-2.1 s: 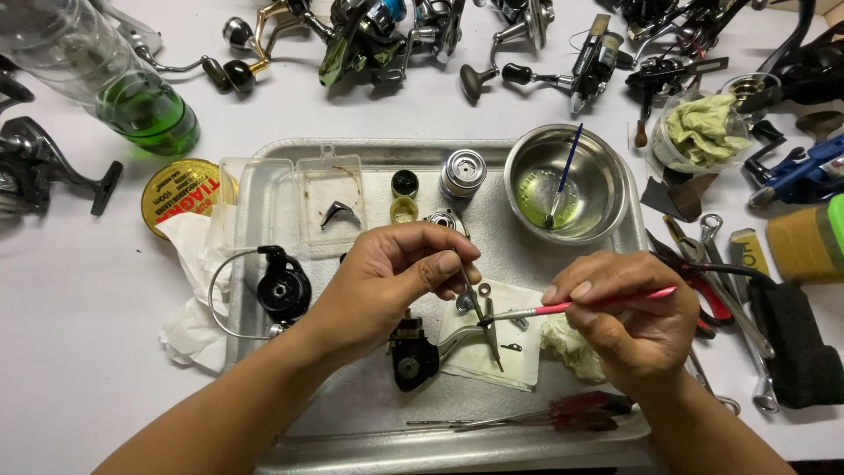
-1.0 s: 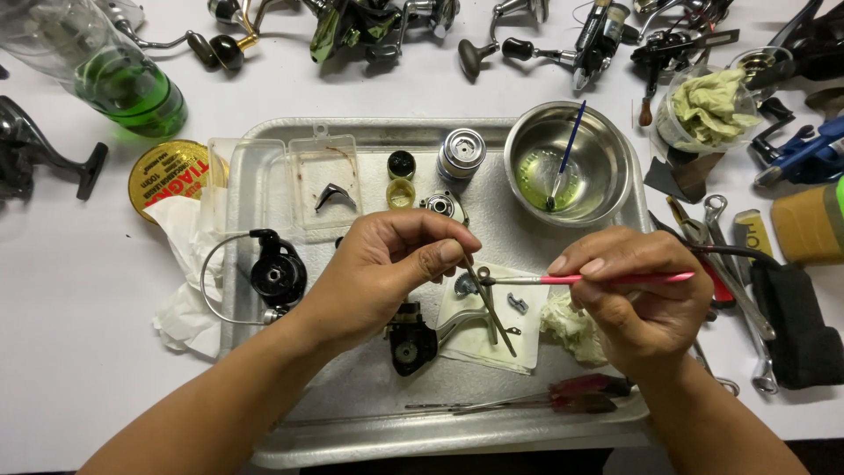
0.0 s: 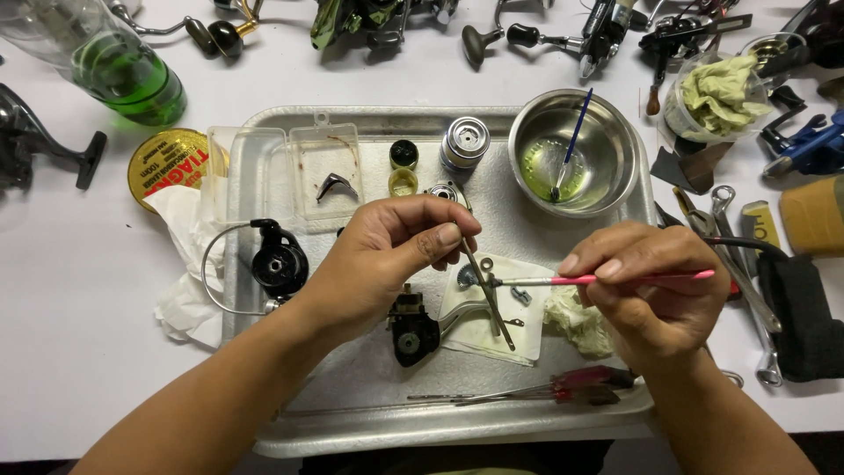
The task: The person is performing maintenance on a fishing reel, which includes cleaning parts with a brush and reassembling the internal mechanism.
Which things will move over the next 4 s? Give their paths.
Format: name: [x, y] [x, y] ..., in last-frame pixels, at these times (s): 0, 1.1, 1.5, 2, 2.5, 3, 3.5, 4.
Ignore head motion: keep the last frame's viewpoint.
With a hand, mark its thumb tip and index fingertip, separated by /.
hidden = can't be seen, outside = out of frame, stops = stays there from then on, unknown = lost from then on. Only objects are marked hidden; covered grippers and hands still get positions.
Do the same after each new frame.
pink-handled brush: [599, 278] [603, 294] [580, 272] [582, 286] [583, 286] [594, 282] [597, 275] [582, 277]
right hand: [594, 290]/[611, 277] [600, 291]/[609, 282] [571, 278]/[584, 266] [575, 293]/[578, 284] [579, 292]/[583, 282] [593, 278]/[596, 272] [600, 270]/[607, 258] [570, 273]/[581, 266]

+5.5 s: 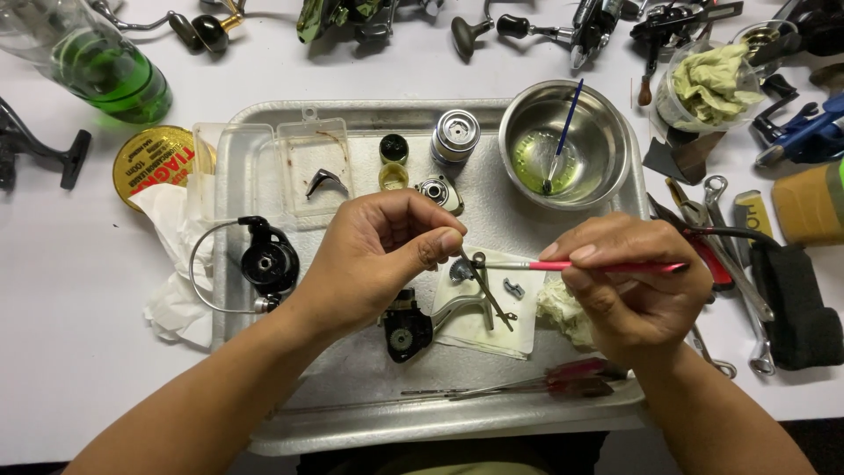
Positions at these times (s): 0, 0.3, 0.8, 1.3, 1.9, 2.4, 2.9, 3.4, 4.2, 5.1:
pink-handled brush: [580, 267] [579, 268] [582, 276] [595, 280] [584, 280] [583, 279] [596, 262] [588, 270] [593, 280] [580, 285]
thin metal reel shaft: [483, 285] [486, 285] [484, 278] [482, 279] [477, 275] [479, 278] [482, 273] [474, 272] [470, 269] [472, 283]
left hand: [460, 241]/[459, 238] [460, 240]/[462, 237] [455, 235]/[466, 231] [451, 226]/[462, 222] [449, 225]/[458, 219] [453, 229]/[461, 222] [450, 224]/[456, 219] [447, 225]/[445, 222] [447, 222]/[440, 221] [455, 236]/[445, 232]
right hand: [567, 273]/[585, 260] [567, 276]/[586, 263] [572, 278]/[591, 265] [586, 279]/[592, 266] [580, 276]/[585, 263] [577, 275]/[584, 266] [588, 254]/[603, 247] [576, 258]/[585, 252] [582, 270]/[590, 260] [564, 278]/[568, 272]

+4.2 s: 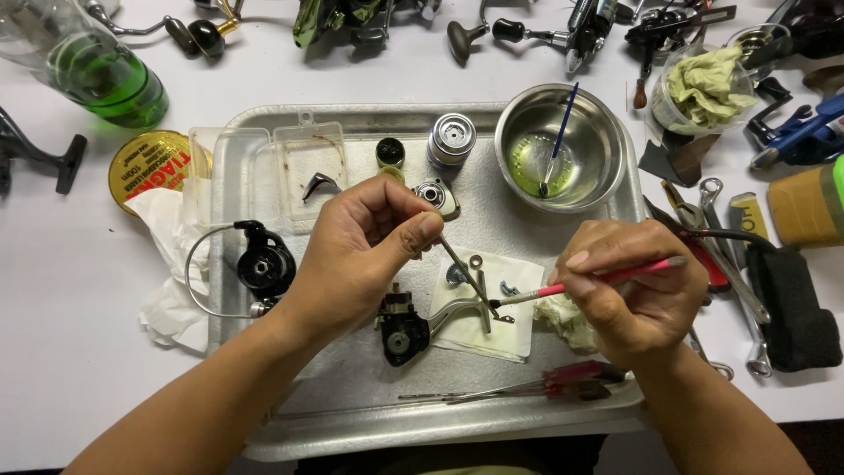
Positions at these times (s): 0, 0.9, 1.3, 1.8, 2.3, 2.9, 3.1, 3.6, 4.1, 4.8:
pink-handled brush: [587, 282] [574, 287] [571, 285] [569, 286] [568, 286] [567, 283] [566, 283] [565, 283] [562, 286] [559, 287]
thin metal reel shaft: [464, 272] [466, 286] [469, 297] [470, 301] [471, 301] [466, 287] [464, 285] [465, 288] stops
left hand: [440, 224]/[433, 224] [448, 239]/[439, 235] [455, 249]/[446, 245] [457, 250]/[449, 249] [458, 249]/[448, 248] [451, 240]/[441, 236] [448, 233]/[441, 231] [451, 237]/[441, 234] [452, 240]/[443, 239] [455, 242]/[443, 241]
right hand: [575, 272]/[584, 262] [558, 280]/[561, 274] [549, 286]/[558, 274] [552, 288]/[559, 275] [552, 288]/[559, 275] [555, 286]/[559, 274] [552, 285]/[558, 273] [550, 288]/[556, 273] [543, 290]/[552, 277] [540, 292]/[544, 280]

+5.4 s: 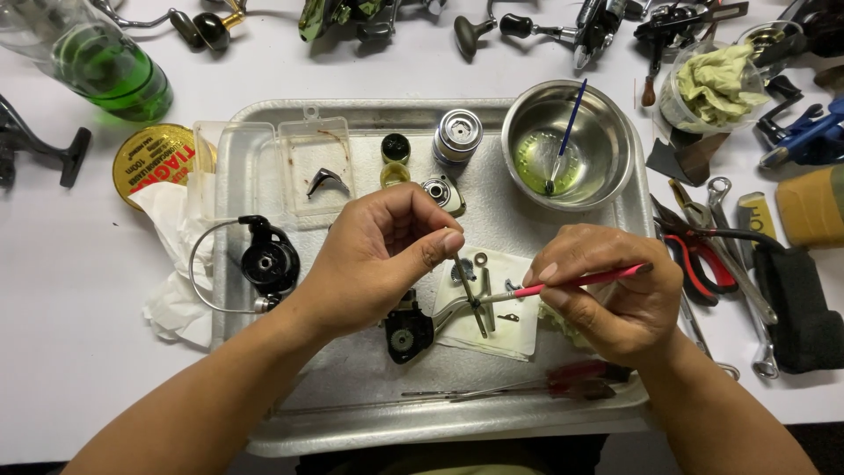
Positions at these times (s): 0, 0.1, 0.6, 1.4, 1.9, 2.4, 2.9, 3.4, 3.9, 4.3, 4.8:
pink-handled brush: [562, 285] [561, 286] [557, 286] [552, 288] [548, 290] [611, 266] [601, 239] [669, 197] [446, 47] [326, 79] [333, 99]
thin metal reel shaft: [468, 290] [468, 291] [466, 290] [464, 290] [469, 290] [470, 281] [467, 272] [446, 269] [337, 216] [316, 209] [310, 216]
left hand: [460, 241]/[450, 239] [461, 241]/[451, 239] [461, 241]/[449, 239] [460, 240]/[448, 238] [460, 238]/[447, 237] [450, 228]/[442, 229] [441, 219]/[433, 226] [418, 210]/[403, 222] [289, 145]/[277, 157] [268, 131]/[263, 149] [270, 141]/[268, 153]
right hand: [543, 291]/[548, 279] [543, 293]/[546, 278] [539, 293]/[542, 281] [533, 297]/[535, 285] [532, 298]/[534, 287] [600, 253]/[611, 247] [603, 246]/[604, 235] [676, 205]/[667, 197] [413, 100]/[405, 25] [318, 89]/[303, 64] [345, 92]/[316, 82]

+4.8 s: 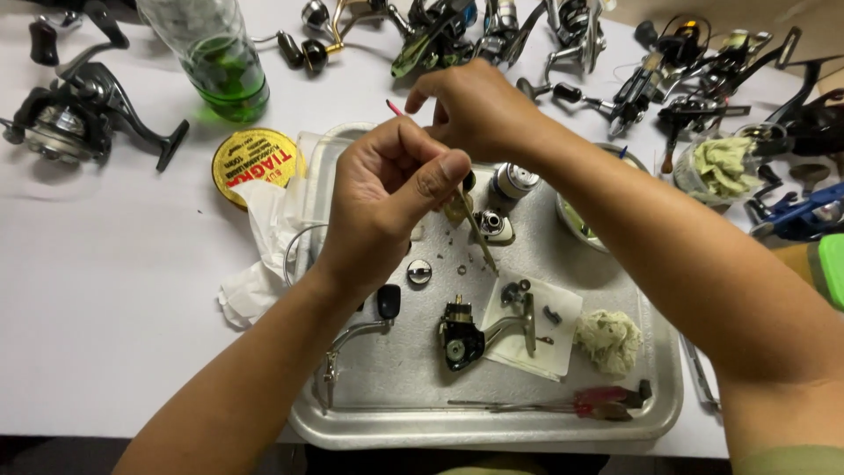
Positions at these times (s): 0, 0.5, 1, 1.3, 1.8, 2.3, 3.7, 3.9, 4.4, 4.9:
thin metal reel shaft: [475, 228] [499, 246] [580, 288] [634, 293] [668, 302] [711, 311] [705, 341] [700, 338] [664, 307] [617, 256]
black reel body with silver foot: [463, 342] [463, 342] [463, 342] [463, 342] [466, 334] [462, 337] [572, 373] [574, 371] [556, 351] [539, 313]
left hand: [461, 167]/[445, 175] [516, 217]/[482, 222] [589, 278]/[555, 248] [497, 312]/[466, 301] [490, 312]/[462, 280] [494, 328]/[469, 295] [617, 386]/[597, 345] [621, 386]/[600, 344] [606, 364]/[591, 319] [590, 321]/[556, 263]
right hand: [436, 127]/[410, 114] [496, 227]/[499, 200] [569, 286]/[566, 275] [629, 284]/[639, 281] [682, 285]/[685, 284] [727, 303]/[743, 293] [729, 334]/[736, 323] [722, 331]/[731, 320] [693, 291]/[696, 287] [664, 219]/[662, 219]

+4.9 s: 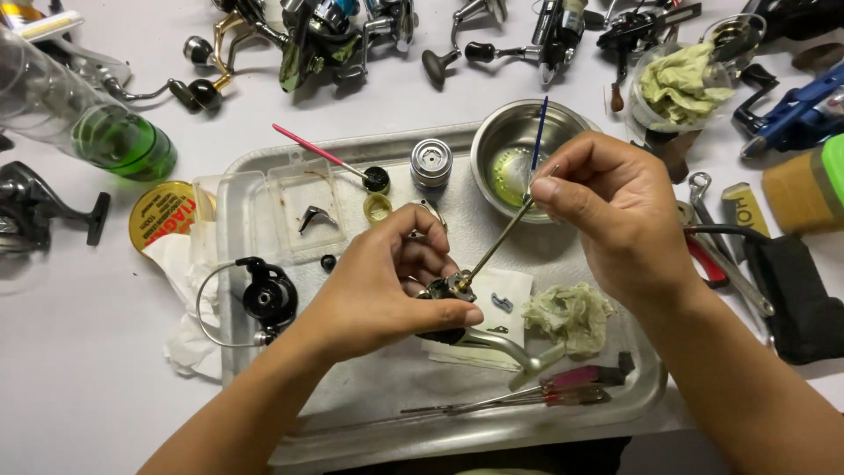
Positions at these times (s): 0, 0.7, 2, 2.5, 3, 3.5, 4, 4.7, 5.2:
thin metal reel shaft: [501, 239] [509, 234] [519, 227] [516, 229] [515, 232] [516, 232] [509, 233] [508, 233] [507, 220]
black reel body with silver foot: [446, 313] [425, 315] [442, 308] [437, 311] [440, 311] [440, 312] [438, 311] stops
left hand: [479, 318]/[443, 259] [454, 282]/[433, 269] [446, 282]/[433, 255] [440, 278]/[435, 256] [447, 292]/[437, 262] [447, 289]/[436, 260] [442, 285]/[434, 260] [442, 283]/[435, 261] [440, 275]/[430, 258]
right hand: [539, 187]/[544, 186] [542, 205]/[549, 201] [550, 195]/[560, 198] [546, 200]/[551, 204] [539, 204]/[556, 213] [541, 205]/[549, 215] [549, 193]/[551, 201] [549, 192]/[542, 197] [553, 184]/[530, 172]

